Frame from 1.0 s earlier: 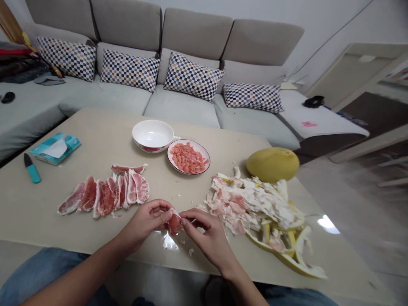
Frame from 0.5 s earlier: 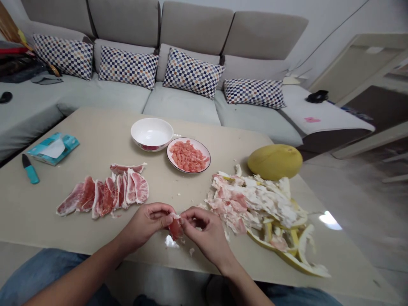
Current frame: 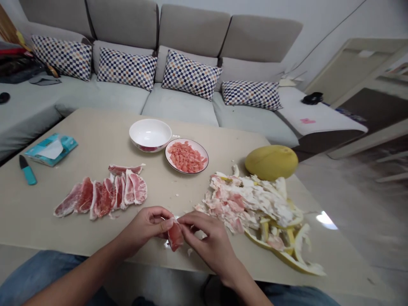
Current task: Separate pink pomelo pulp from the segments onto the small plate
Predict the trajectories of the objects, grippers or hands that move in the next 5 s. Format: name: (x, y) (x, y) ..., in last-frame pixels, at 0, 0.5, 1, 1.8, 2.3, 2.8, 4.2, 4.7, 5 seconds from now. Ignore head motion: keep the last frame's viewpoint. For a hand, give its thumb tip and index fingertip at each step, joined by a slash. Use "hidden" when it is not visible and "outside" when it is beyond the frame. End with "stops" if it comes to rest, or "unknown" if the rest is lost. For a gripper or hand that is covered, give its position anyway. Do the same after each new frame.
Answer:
pink pomelo segment: (175, 235) (176, 242) (178, 239) (173, 224) (173, 231) (173, 224) (172, 220) (171, 222) (168, 224)
pale pomelo membrane: hidden hidden hidden hidden (185, 228) (185, 224) (182, 218) (179, 223) (181, 223)
left hand: (174, 221)/(176, 223) (178, 231)/(179, 233) (178, 228)/(179, 226) (180, 230)/(177, 213) (178, 227)/(179, 218) (175, 222)/(178, 213) (173, 220)/(175, 209) (176, 222)/(175, 214) (173, 220)/(174, 216)
right hand: (182, 224)/(177, 223) (182, 228)/(179, 233) (181, 229)/(180, 232) (179, 222)/(176, 226) (193, 222)/(189, 230) (196, 219)/(192, 223) (188, 216)/(183, 209) (183, 217)/(182, 219) (188, 215)/(185, 219)

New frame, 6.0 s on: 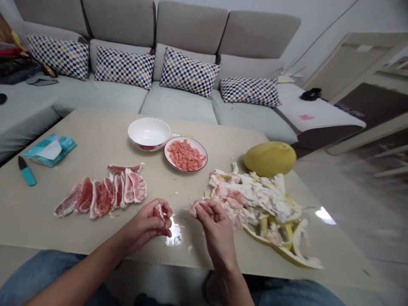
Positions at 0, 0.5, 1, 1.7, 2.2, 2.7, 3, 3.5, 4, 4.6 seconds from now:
pink pomelo segment: (160, 216) (158, 216) (164, 199) (185, 173) (164, 211) (167, 220) (170, 208) (172, 213) (172, 215) (161, 200)
pale pomelo membrane: (195, 209) (180, 214) (200, 198) (199, 206) stops
left hand: (169, 226)/(170, 212) (174, 217)/(173, 215) (181, 196)/(177, 199) (185, 162)/(192, 163) (161, 194)/(170, 191) (165, 202)/(174, 199) (174, 212)/(176, 207) (176, 216)/(178, 214) (175, 215)/(177, 217) (164, 200)/(165, 201)
right hand: (194, 207)/(197, 206) (178, 214)/(181, 212) (207, 200)/(204, 197) (231, 210)/(223, 208) (167, 222)/(171, 208) (176, 218)/(171, 222) (185, 215)/(181, 212) (181, 221)/(178, 211) (184, 217)/(178, 212) (191, 158)/(190, 156)

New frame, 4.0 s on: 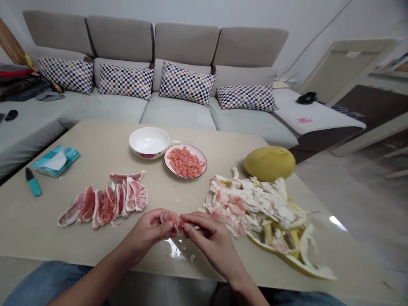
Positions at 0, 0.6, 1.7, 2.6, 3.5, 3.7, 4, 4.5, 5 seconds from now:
pink pomelo segment: (173, 222) (162, 207) (162, 213) (164, 213) (164, 211) (164, 210) (163, 209) (161, 203) (153, 199)
left hand: (175, 222)/(177, 224) (165, 208)/(166, 208) (170, 220)/(170, 212) (170, 216)/(166, 210) (168, 212)/(163, 208) (168, 212)/(162, 208) (167, 211)/(160, 206) (164, 206)/(158, 202) (156, 200)/(151, 197)
right hand: (184, 225)/(178, 219) (191, 165)/(189, 163) (167, 212)/(171, 212) (172, 209)/(173, 213) (174, 207)/(170, 209) (174, 208)/(171, 208) (176, 204)/(173, 204) (179, 196)/(175, 194) (175, 199)/(172, 195)

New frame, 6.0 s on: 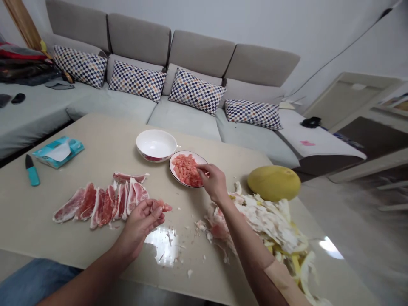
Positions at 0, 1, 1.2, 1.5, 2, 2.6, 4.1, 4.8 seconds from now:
pink pomelo segment: (161, 207) (166, 216) (162, 211) (165, 213) (166, 215) (165, 216) (162, 210) (168, 217)
left hand: (163, 207)/(160, 205) (172, 218)/(169, 214) (168, 213)/(166, 210) (167, 214)/(167, 212) (171, 217)/(169, 214) (171, 218)/(165, 213) (163, 209)/(164, 208) (171, 220)/(168, 217)
right hand: (198, 170)/(194, 169) (176, 219)/(172, 220) (184, 204)/(179, 206) (192, 178)/(190, 175) (172, 224)/(171, 217) (171, 223)/(173, 220) (198, 174)/(195, 169) (173, 219)/(170, 216)

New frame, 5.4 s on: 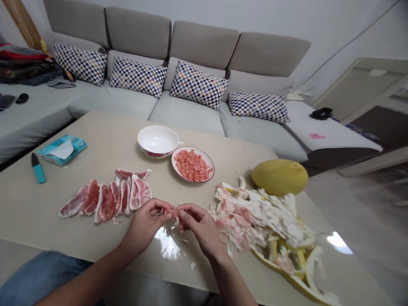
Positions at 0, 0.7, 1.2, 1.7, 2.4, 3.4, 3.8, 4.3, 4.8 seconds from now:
pink pomelo segment: (171, 212) (172, 215) (172, 218) (169, 212) (166, 209) (168, 220) (163, 206) (171, 215) (175, 223)
left hand: (173, 214)/(170, 212) (174, 216)/(172, 215) (176, 221)/(174, 220) (174, 215)/(170, 213) (168, 207)/(169, 205) (170, 212)/(171, 213) (161, 203)/(164, 200) (168, 212)/(171, 205) (179, 225)/(179, 221)
right hand: (179, 211)/(176, 212) (178, 221)/(177, 215) (180, 222)/(182, 223) (191, 217)/(191, 218) (192, 179)/(190, 174) (176, 237)/(171, 233) (194, 241)/(188, 231) (229, 223)/(231, 220) (177, 231)/(176, 227)

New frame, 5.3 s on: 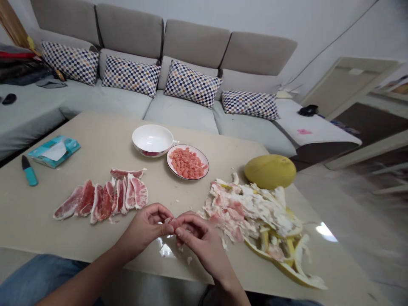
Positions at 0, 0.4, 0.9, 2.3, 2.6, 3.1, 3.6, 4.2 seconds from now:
pink pomelo segment: (171, 224) (175, 222) (168, 210) (159, 201) (160, 200) (165, 207) (165, 207) (165, 213)
left hand: (175, 226)/(171, 219) (175, 226)/(175, 216) (170, 213)/(169, 207) (158, 200)/(159, 197) (159, 200)/(160, 198) (165, 206)/(168, 204) (161, 204)/(165, 202) (167, 209)/(169, 213)
right hand: (175, 229)/(173, 225) (181, 223)/(177, 221) (190, 185)/(188, 184) (155, 220)/(148, 218) (193, 174)/(189, 171) (174, 204)/(167, 204) (178, 220)/(172, 223) (187, 214)/(185, 220)

